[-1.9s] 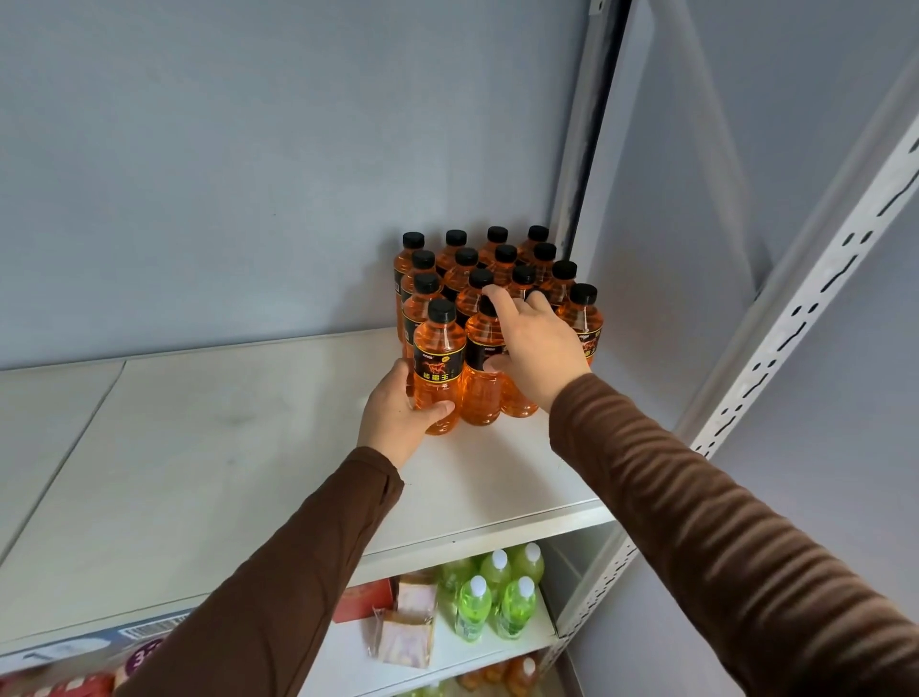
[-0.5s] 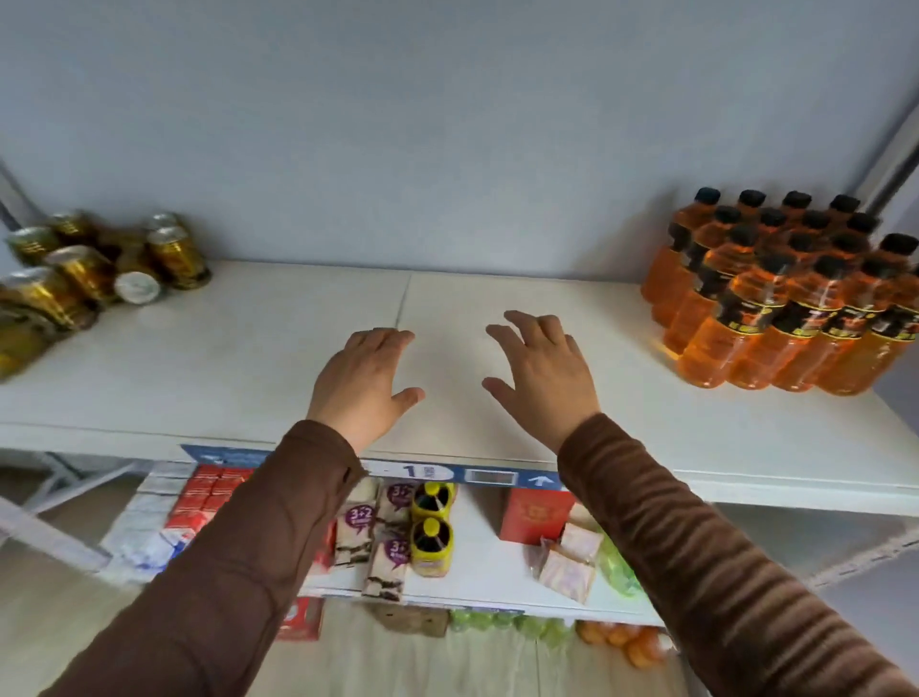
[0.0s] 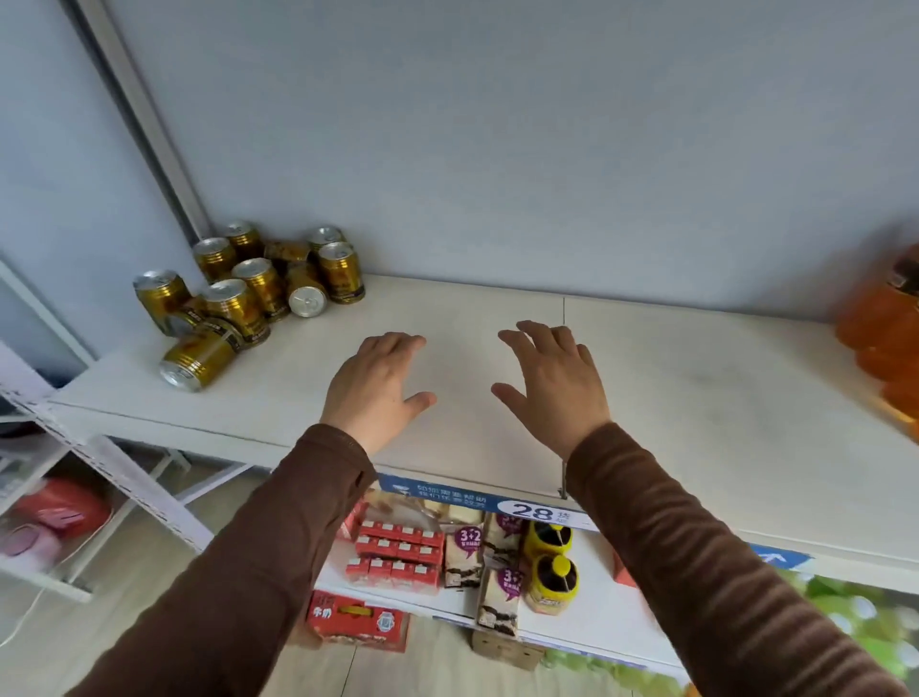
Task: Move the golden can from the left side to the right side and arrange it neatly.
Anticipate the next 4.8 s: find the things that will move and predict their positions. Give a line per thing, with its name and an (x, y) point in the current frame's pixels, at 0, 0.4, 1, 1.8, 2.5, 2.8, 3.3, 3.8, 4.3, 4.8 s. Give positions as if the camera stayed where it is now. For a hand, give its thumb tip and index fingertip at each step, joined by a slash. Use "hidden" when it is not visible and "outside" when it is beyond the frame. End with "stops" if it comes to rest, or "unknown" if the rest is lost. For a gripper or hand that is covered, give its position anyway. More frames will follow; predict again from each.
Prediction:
golden can: (198, 359) (198, 359) (217, 355) (236, 346) (264, 346) (269, 347) (329, 349) (545, 405) (729, 392) (765, 318)
golden can: (237, 312) (237, 312) (239, 304) (317, 338) (328, 339) (330, 338) (380, 347) (635, 436) (813, 419) (851, 319)
left hand: (433, 391)/(422, 336) (299, 357)/(279, 304) (208, 374)/(176, 336) (213, 355)/(229, 305) (256, 379)/(251, 309) (277, 373)/(246, 332) (326, 380)/(316, 333) (558, 457)/(538, 396) (754, 443)/(726, 388) (792, 355)/(759, 314)
right hand: (497, 384)/(506, 334) (378, 340)/(385, 295) (205, 307)/(236, 272) (277, 317)/(321, 303) (293, 333)/(333, 295) (297, 335)/(333, 299) (351, 340)/(389, 315) (619, 431)/(662, 399) (813, 410)/(851, 376) (842, 313)/(872, 282)

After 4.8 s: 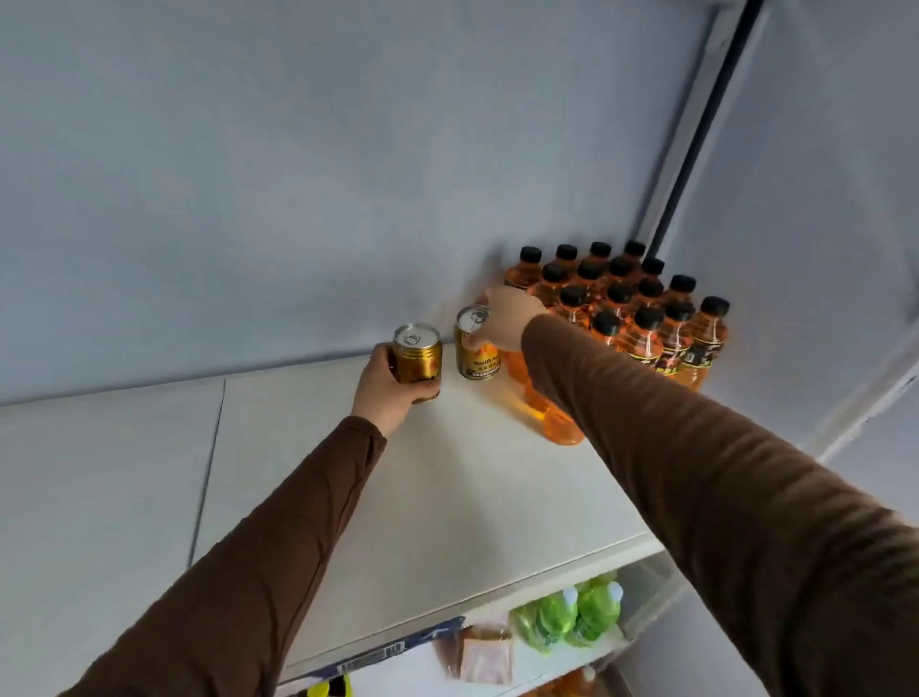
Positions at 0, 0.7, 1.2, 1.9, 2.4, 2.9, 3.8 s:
golden can: (416, 358) (438, 333) stops
left hand: (442, 390)/(411, 355) (458, 361)/(430, 332) (458, 360)/(432, 328) (411, 388)/(392, 337) (258, 470)/(231, 402) outside outside
right hand: (465, 343)/(484, 307) (470, 326)/(481, 317) (475, 323)/(484, 314) (447, 303)/(444, 281) (322, 408)/(312, 353) outside outside

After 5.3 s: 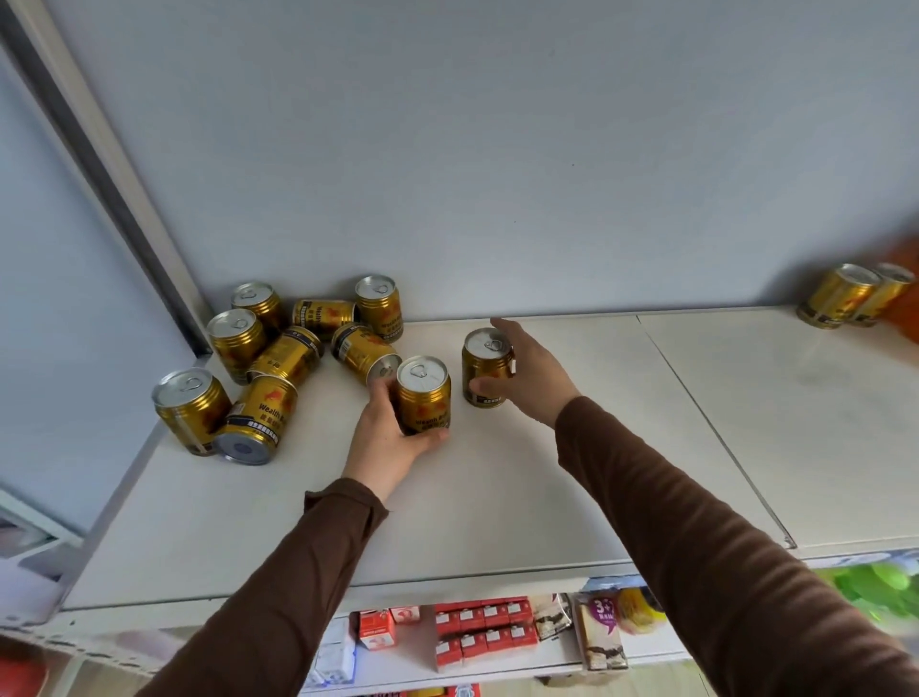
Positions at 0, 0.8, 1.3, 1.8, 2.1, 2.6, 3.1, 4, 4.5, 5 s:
golden can: (422, 395) (608, 394) (808, 388) (804, 340) (780, 316) (743, 299) stops
golden can: (485, 366) (682, 388) (886, 384) (861, 337) (819, 301) (782, 300) (779, 303) (786, 297) (795, 291) (795, 291)
left hand: (447, 430)/(403, 378) (630, 436)/(596, 392) (846, 433)/(797, 385) (837, 376)/(793, 337) (811, 347)/(771, 315) (768, 330)/(729, 302) (772, 329)/(738, 299) (764, 327)/(737, 295) (739, 366)/(718, 315) (603, 430)/(574, 366)
right hand: (473, 383)/(494, 323) (681, 393)/(708, 347) (910, 383)/outside (881, 330)/(889, 290) (842, 298)/(842, 266) (796, 298)/(804, 276) (804, 296)/(805, 274) (819, 287)/(805, 266) (816, 304)/(799, 273) (667, 386)/(656, 332)

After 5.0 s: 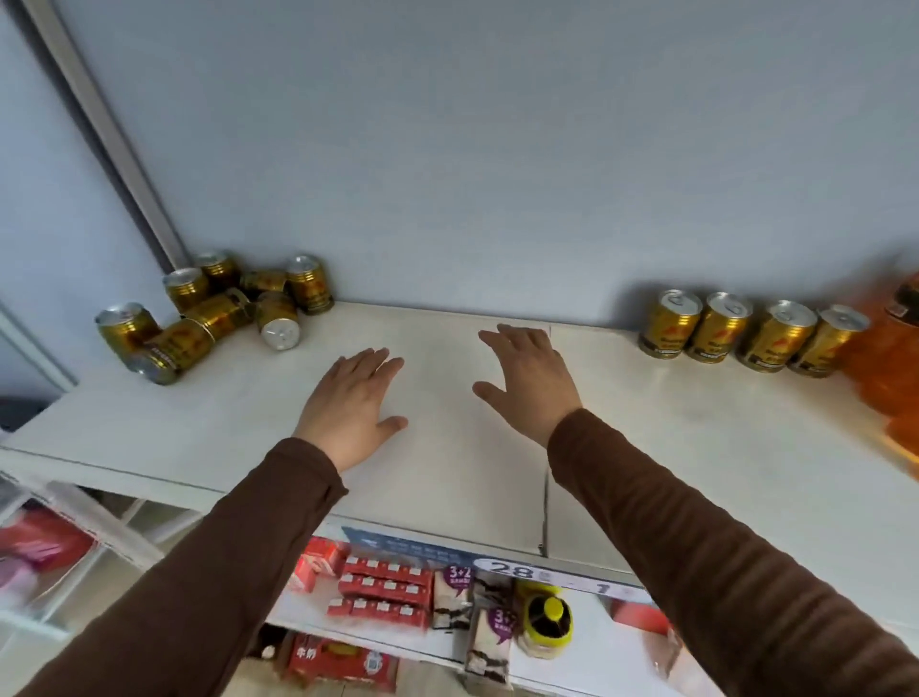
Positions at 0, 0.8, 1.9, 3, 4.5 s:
golden can: (172, 352) (204, 349) (251, 344) (236, 349) (693, 417)
golden can: (277, 320) (277, 320) (278, 333) (280, 340) (791, 443)
left hand: (408, 410)/(400, 349) (188, 362)/(170, 316) (220, 363)/(196, 296) (221, 371)/(223, 327) (703, 461)/(685, 406)
right hand: (477, 382)/(486, 331) (266, 338)/(289, 303) (270, 347)/(279, 303) (248, 329)/(294, 307) (778, 441)/(820, 394)

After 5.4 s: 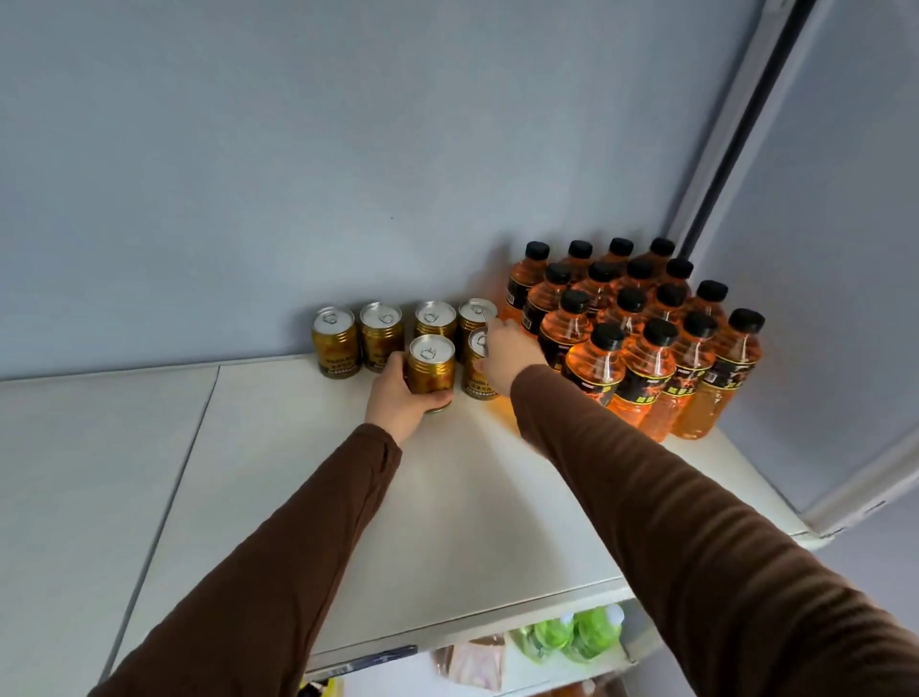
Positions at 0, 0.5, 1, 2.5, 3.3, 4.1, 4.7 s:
left hand: (454, 396)/(423, 362) (460, 390)/(429, 355) (456, 396)/(429, 354) outside outside outside outside
right hand: (479, 358)/(494, 326) (479, 355)/(492, 323) (486, 354)/(493, 320) outside outside outside outside

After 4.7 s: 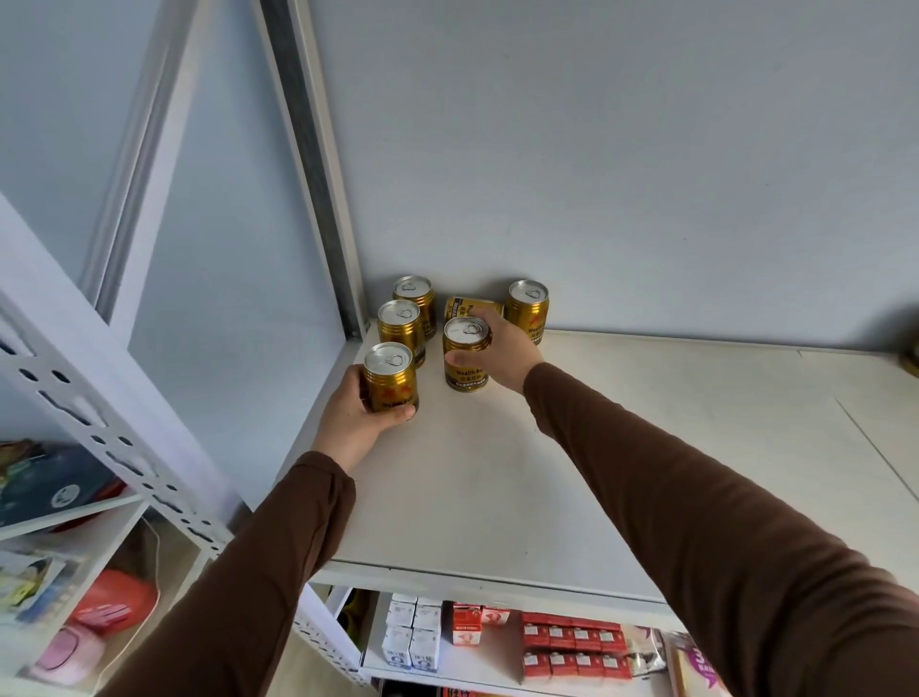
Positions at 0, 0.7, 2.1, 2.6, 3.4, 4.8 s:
golden can: (389, 378) (492, 374) outside outside outside outside
golden can: (465, 354) (579, 371) outside outside outside outside
left hand: (417, 408)/(382, 366) (516, 411)/(489, 361) outside outside outside outside
right hand: (446, 354)/(471, 313) (565, 363)/(589, 331) outside outside outside outside

